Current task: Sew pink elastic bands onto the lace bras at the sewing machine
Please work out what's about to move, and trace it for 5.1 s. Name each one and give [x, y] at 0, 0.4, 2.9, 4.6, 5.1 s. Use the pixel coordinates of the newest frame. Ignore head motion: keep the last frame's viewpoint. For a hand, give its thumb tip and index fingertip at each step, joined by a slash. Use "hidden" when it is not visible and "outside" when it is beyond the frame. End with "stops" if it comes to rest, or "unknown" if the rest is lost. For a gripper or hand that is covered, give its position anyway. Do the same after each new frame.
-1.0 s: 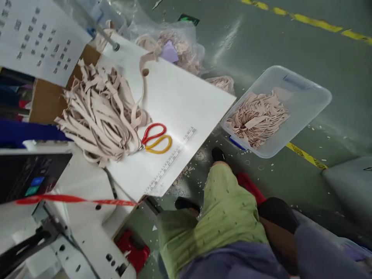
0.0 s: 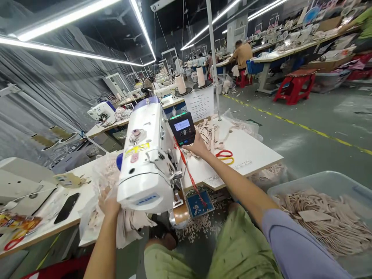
clear plastic bag: hidden [105, 189] [135, 175] stops
stack of pink lace bras: hidden [123, 204] [118, 199] outside outside
right hand: [183, 146]/[193, 128] [184, 134]/[190, 130] [119, 181]/[123, 179] outside/[66, 179] unknown

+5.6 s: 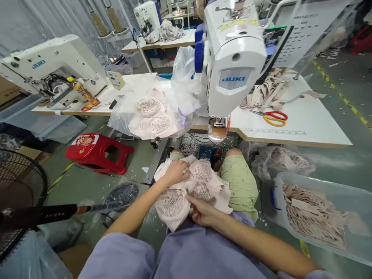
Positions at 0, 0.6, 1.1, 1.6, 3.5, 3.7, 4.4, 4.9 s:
stack of pink lace bras: [191, 192] [176, 176] [183, 182] [182, 187] hidden hidden hidden hidden
second stack of pink lace bras: [152, 116] [152, 116] [152, 116] [152, 116] [193, 178] [193, 172] [194, 140] [194, 140]
left hand: [188, 174]/[189, 167] [150, 211]/[135, 187] [162, 192]/[168, 183] [153, 197]/[160, 200] [173, 181]/[177, 172] unknown
right hand: [180, 198]/[187, 205] [181, 181]/[176, 176] [183, 167]/[180, 160] [183, 212]/[179, 192] unknown

